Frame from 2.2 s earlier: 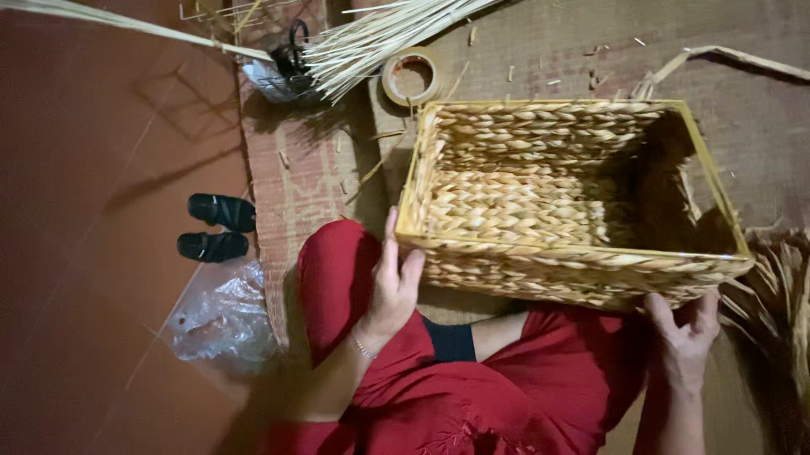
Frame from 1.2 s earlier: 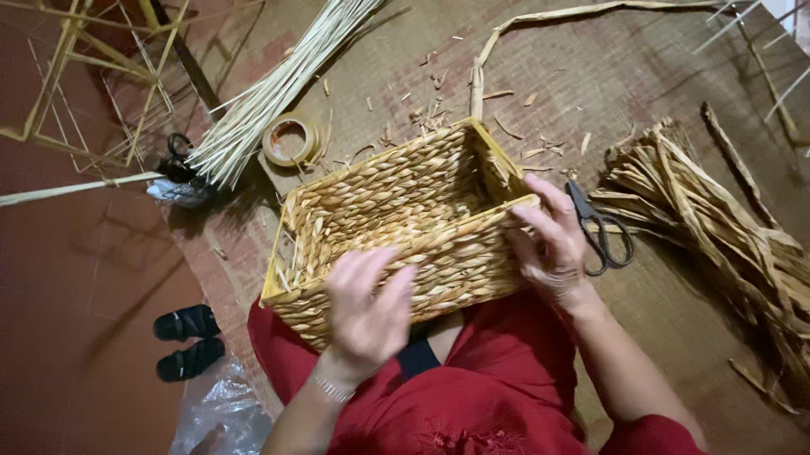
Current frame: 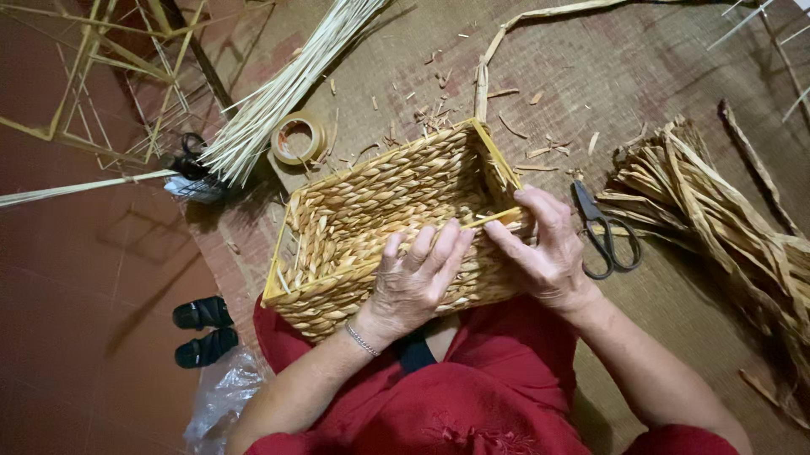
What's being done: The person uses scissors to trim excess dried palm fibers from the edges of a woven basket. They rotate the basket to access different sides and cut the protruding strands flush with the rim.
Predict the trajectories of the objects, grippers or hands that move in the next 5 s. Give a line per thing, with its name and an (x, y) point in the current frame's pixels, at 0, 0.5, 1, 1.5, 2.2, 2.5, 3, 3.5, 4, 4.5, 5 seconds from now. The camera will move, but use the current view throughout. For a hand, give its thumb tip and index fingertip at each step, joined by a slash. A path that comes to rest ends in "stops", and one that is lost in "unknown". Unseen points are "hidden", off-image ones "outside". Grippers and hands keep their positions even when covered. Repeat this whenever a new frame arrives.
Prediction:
left hand: (450, 268)/(464, 231) (443, 256)/(437, 230) (447, 272)/(460, 239) (447, 283)/(457, 243) (471, 292)/(457, 244) (421, 275)/(412, 241) (419, 276)/(412, 241) (405, 258)/(401, 225) (404, 263)/(409, 231) (401, 265)/(419, 229) (412, 260)/(417, 225)
right hand: (499, 245)/(490, 224) (495, 249)/(481, 230) (496, 242)/(476, 233) (491, 248)/(477, 231) (478, 239)/(468, 225) (480, 236)/(467, 218) (474, 236)/(463, 219) (465, 257)/(450, 236) (440, 248)/(431, 233) (441, 245)/(435, 229) (437, 240)/(433, 225)

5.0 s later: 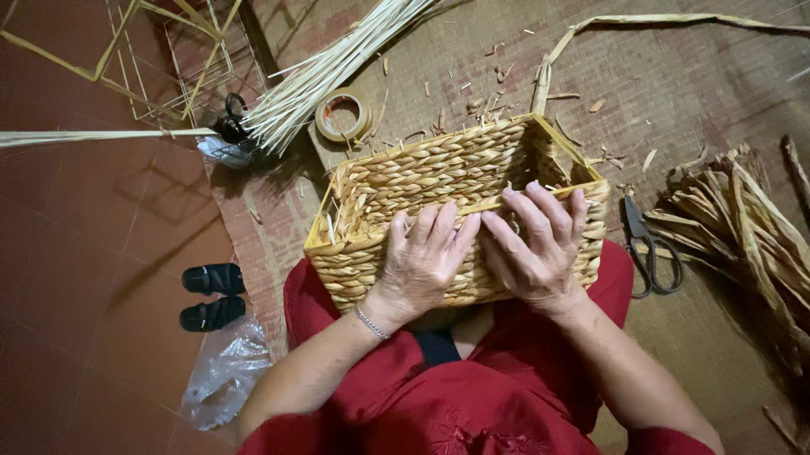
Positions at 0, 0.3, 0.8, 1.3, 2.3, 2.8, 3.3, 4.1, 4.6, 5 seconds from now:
rectangular woven basket: (454, 214) (456, 215) (459, 221) (463, 232) (461, 244) (464, 245) stops
left hand: (458, 247)/(471, 212) (433, 237)/(451, 208) (404, 240)/(415, 210) (396, 248)/(411, 218) (345, 264)/(324, 243) (358, 266)/(353, 253) (372, 265)/(367, 260) (371, 263)/(369, 248) (354, 256)/(359, 239) (369, 264)/(368, 232)
right hand: (485, 231)/(488, 214) (488, 232)/(487, 215) (490, 232)/(482, 209) (441, 266)/(426, 243) (424, 263)/(408, 241) (429, 267)/(405, 246) (426, 274)/(397, 251) (422, 276)/(390, 254) (417, 274)/(389, 252) (413, 280)/(383, 269)

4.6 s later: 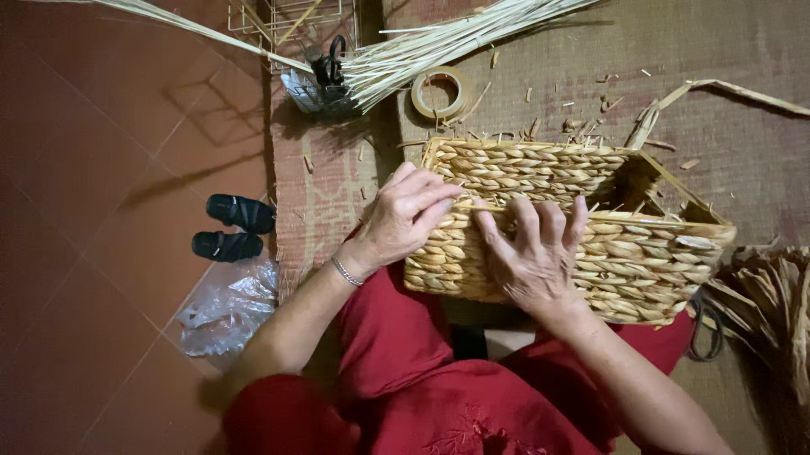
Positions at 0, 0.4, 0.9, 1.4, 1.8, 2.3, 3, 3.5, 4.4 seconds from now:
rectangular woven basket: (563, 229) (561, 228) (560, 223) (554, 218) (554, 214) (551, 212) (569, 202) (497, 207) (592, 197)
left hand: (447, 202)/(458, 188) (452, 217)/(460, 187) (446, 178)/(451, 176) (382, 163)/(387, 151) (407, 194)/(413, 181) (399, 191)/(402, 188) (405, 189)/(428, 158) (556, 280)/(516, 171) (515, 184)/(485, 117)
right hand: (491, 242)/(478, 211) (490, 245)/(473, 222) (487, 240)/(465, 210) (551, 206)/(557, 206) (551, 211)/(557, 216) (584, 251)/(596, 238) (715, 275)/(696, 246) (648, 185)/(625, 171) (667, 260)/(733, 212)

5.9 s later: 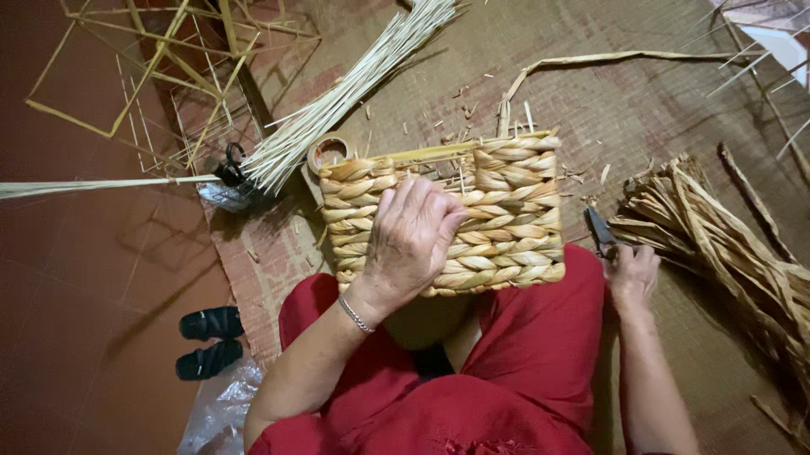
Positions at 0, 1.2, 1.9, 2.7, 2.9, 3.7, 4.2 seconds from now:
black metal scissors: (609, 245) (567, 244) (553, 238) (575, 244) (576, 243) (561, 237) (586, 238)
left hand: (465, 216)/(456, 209) (470, 219)/(455, 212) (469, 223)/(455, 216) (511, 212)/(526, 180) (510, 205)/(512, 195) (491, 199)/(488, 193) (375, 146)/(362, 121)
right hand: (606, 258)/(615, 244) (549, 279)/(545, 209) (532, 274)/(538, 201) (569, 261)/(578, 207) (566, 266)/(576, 210) (542, 267)/(548, 191) (560, 252)/(569, 190)

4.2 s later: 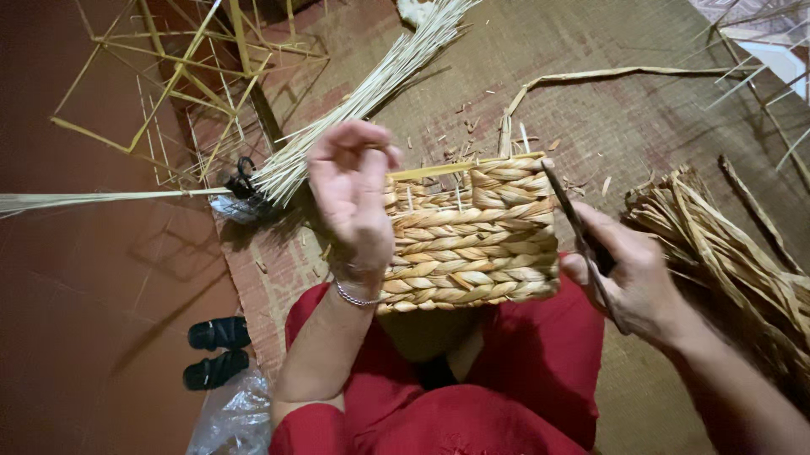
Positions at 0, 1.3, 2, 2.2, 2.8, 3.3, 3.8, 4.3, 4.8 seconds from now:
rectangular woven basket: (449, 234) (465, 259) (462, 260) (463, 258) (454, 252) (459, 258) (452, 259) stops
black metal scissors: (585, 244) (593, 284) (593, 279) (594, 278) (586, 284) (578, 314) (569, 318) (584, 327) (580, 331)
left hand: (376, 157)/(364, 133) (363, 238)/(362, 213) (361, 239)/(356, 224) (364, 242)/(358, 233) (370, 249)/(349, 205) (390, 286)/(368, 241) (391, 291)/(370, 248) stops
right hand: (559, 257)/(566, 196) (571, 293)/(591, 250) (571, 294)/(589, 258) (569, 290)/(589, 254) (560, 306)/(577, 234) (562, 354)/(575, 267) (585, 343)/(581, 270) (592, 359)/(625, 330) (563, 388)/(571, 287)

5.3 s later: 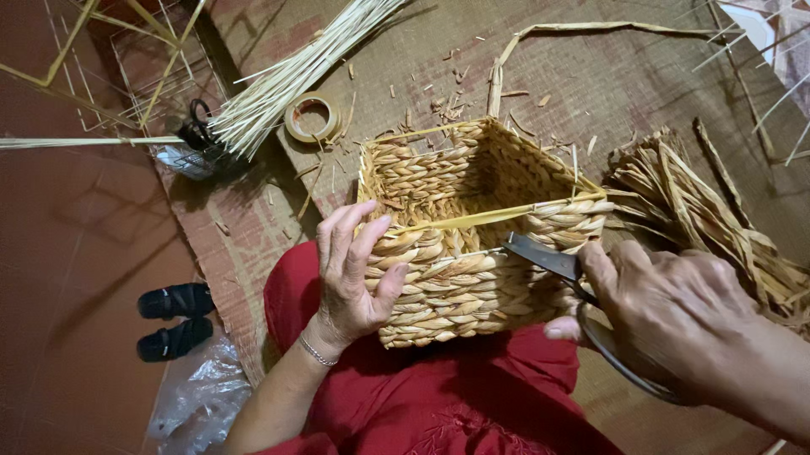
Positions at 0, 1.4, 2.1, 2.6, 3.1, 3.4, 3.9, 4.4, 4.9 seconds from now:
rectangular woven basket: (477, 234) (473, 233) (475, 233) (477, 233) (495, 242) (493, 240) (496, 234) (500, 239) (481, 245)
black metal scissors: (585, 283) (567, 284) (540, 276) (584, 272) (638, 237) (638, 238) (630, 247) (641, 246) (628, 231)
left hand: (403, 263)/(383, 218) (405, 259)/(382, 213) (406, 260)/(383, 214) (406, 257)/(382, 212) (422, 249)/(423, 203) (540, 207)/(582, 164) (530, 207)/(545, 177) (536, 207)/(550, 175) (556, 203)/(600, 154)
right hand: (569, 331)/(615, 264) (551, 333)/(554, 232) (524, 316)/(543, 232) (572, 313)/(578, 237) (579, 250)/(603, 224) (580, 254)/(604, 228) (587, 272)/(616, 215) (609, 298)/(633, 208) (596, 235)/(598, 212)

